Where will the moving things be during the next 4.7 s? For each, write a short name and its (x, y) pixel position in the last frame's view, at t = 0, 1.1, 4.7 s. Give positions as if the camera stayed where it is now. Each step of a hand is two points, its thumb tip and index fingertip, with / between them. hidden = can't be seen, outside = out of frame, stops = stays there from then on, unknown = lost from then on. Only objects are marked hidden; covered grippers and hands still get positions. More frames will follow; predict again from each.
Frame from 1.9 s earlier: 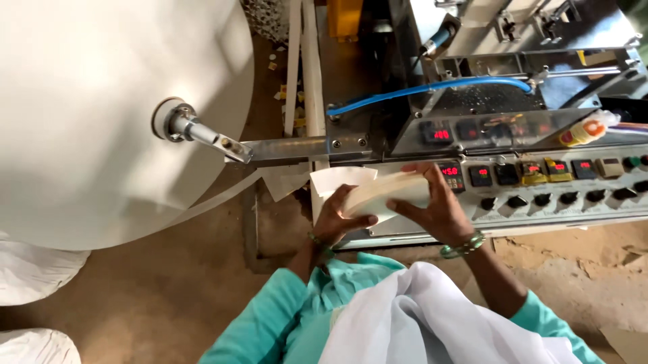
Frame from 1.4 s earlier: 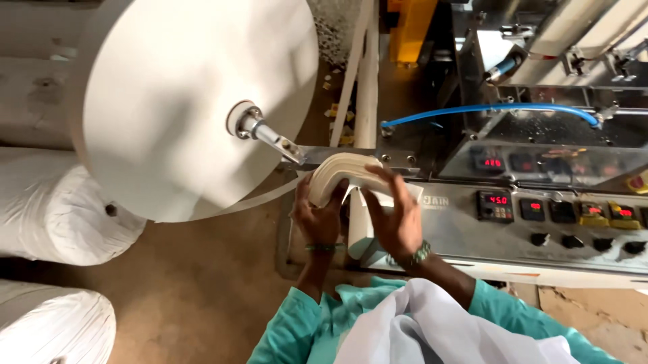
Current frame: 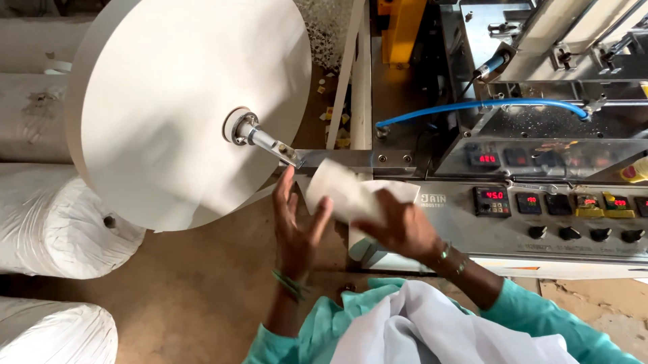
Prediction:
thick stack of curved white paper cup blanks: (344, 193) (410, 226) hidden
left hand: (331, 201)/(292, 169) (391, 234)/(398, 214) (413, 240)/(402, 224)
right hand: (356, 229)/(369, 199) (422, 243)/(419, 220) unknown

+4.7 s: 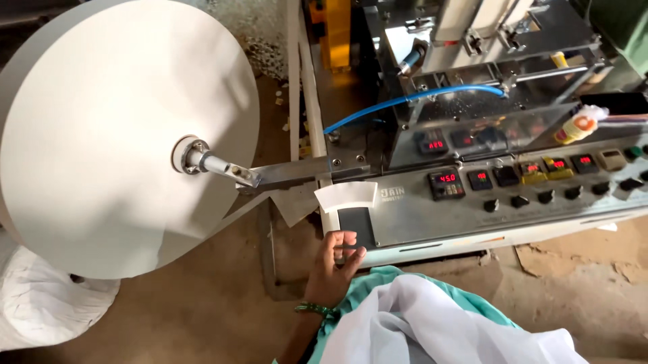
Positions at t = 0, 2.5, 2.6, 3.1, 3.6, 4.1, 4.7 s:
stack of curved white paper cup blanks: (346, 195) (346, 195) (346, 195) (344, 181) (337, 182) (337, 182) (343, 190)
thin bunch of curved white paper cup blanks: hidden hidden hidden hidden (354, 209) (358, 230) (388, 192)
left hand: (363, 252)/(352, 237) (343, 250)/(340, 238) (329, 229)/(326, 216) (328, 186)/(326, 178) (351, 234)/(341, 209) (350, 237)/(348, 235) (324, 192)/(323, 180)

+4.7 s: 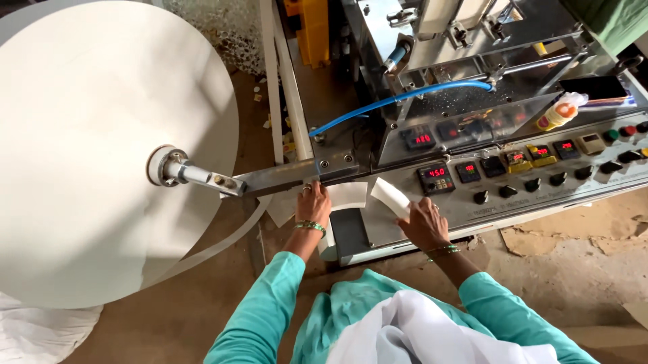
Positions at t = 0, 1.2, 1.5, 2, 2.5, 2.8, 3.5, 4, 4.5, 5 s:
left hand: (321, 199)/(319, 186) (341, 223)/(344, 207) (323, 202)/(320, 189) (327, 212)/(323, 198) (349, 251)/(346, 232) (347, 258)/(347, 249) (329, 225)/(330, 212) (343, 243)/(347, 234) (345, 243)/(345, 234) (345, 260)/(346, 235)
right hand: (394, 223)/(408, 207) (394, 243)/(394, 226) (391, 221)/(407, 207) (373, 227)/(375, 192) (380, 251)/(370, 225) (380, 249)/(372, 236) (393, 224)/(407, 204) (381, 257)/(368, 226) (372, 263)/(364, 231) (376, 244)/(367, 227)

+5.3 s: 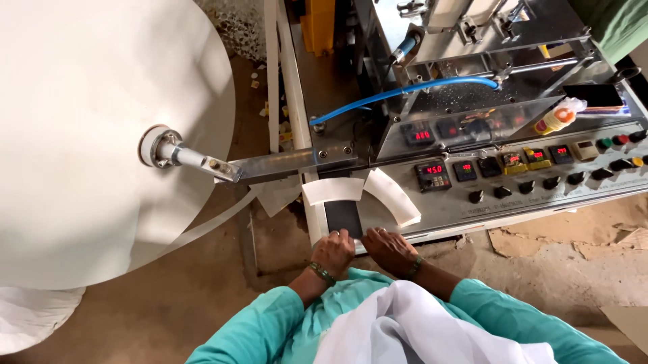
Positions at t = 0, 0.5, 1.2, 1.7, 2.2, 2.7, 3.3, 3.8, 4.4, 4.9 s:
stack of curved white paper cup blanks: (333, 190) (341, 190) (333, 188) (333, 188) (339, 190) (331, 192) (327, 193) (322, 199) stops
left hand: (345, 245)/(344, 245) (321, 195)/(317, 177) (344, 244)/(341, 228) (348, 235)/(347, 227) (330, 209)/(316, 184) (324, 210)/(309, 189) (322, 206)/(310, 181) (344, 245)/(336, 218) (336, 245)/(336, 221) (339, 245)/(338, 225)
right hand: (375, 244)/(369, 235) (391, 213)/(403, 194) (373, 251)/(363, 224) (385, 234)/(375, 224) (390, 212)/(403, 189) (360, 212)/(359, 195) (343, 208)/(336, 175) (367, 246)/(357, 216) (370, 246)/(361, 218) (374, 246)/(362, 220)

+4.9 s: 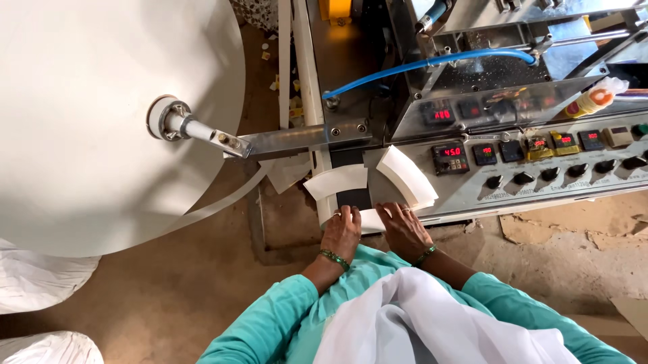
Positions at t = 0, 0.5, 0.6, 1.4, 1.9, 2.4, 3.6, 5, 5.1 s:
stack of curved white paper cup blanks: (336, 180) (336, 180) (336, 180) (343, 182) (369, 220) (403, 178) (381, 190) (326, 131) (321, 141)
left hand: (352, 228)/(352, 208) (353, 228)/(353, 213) (354, 227)/(353, 215) (339, 204)/(320, 178) (361, 237)/(357, 207) (381, 183)/(387, 173) (370, 205)/(369, 181) (320, 148)/(297, 135) (319, 160)/(302, 140)
right hand: (389, 231)/(377, 204) (388, 225)/(376, 203) (388, 223)/(377, 204) (403, 201)/(419, 168) (386, 236)/(380, 206) (410, 209)/(410, 186) (390, 204)/(382, 178) (340, 222)/(352, 176) (348, 215)/(357, 167)

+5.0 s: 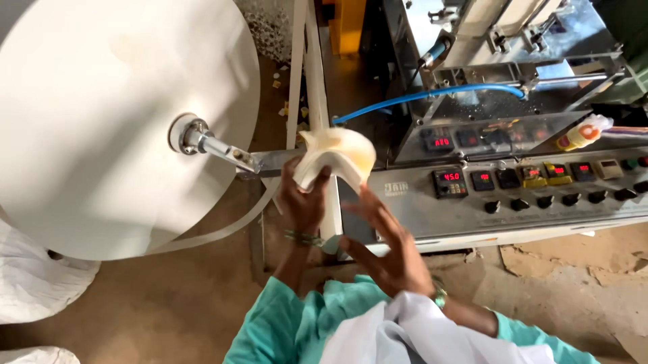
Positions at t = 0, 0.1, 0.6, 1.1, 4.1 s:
stack of curved white paper cup blanks: (337, 152) (332, 161) (379, 165) (394, 171) hidden
left hand: (330, 167)/(310, 155) (329, 178)/(314, 160) (409, 229)/(392, 189) (426, 239)/(413, 198) (322, 259)/(324, 252)
right hand: (347, 235)/(360, 193) (355, 229)/(366, 184) (384, 197)/(395, 177) (396, 207)/(402, 183) outside

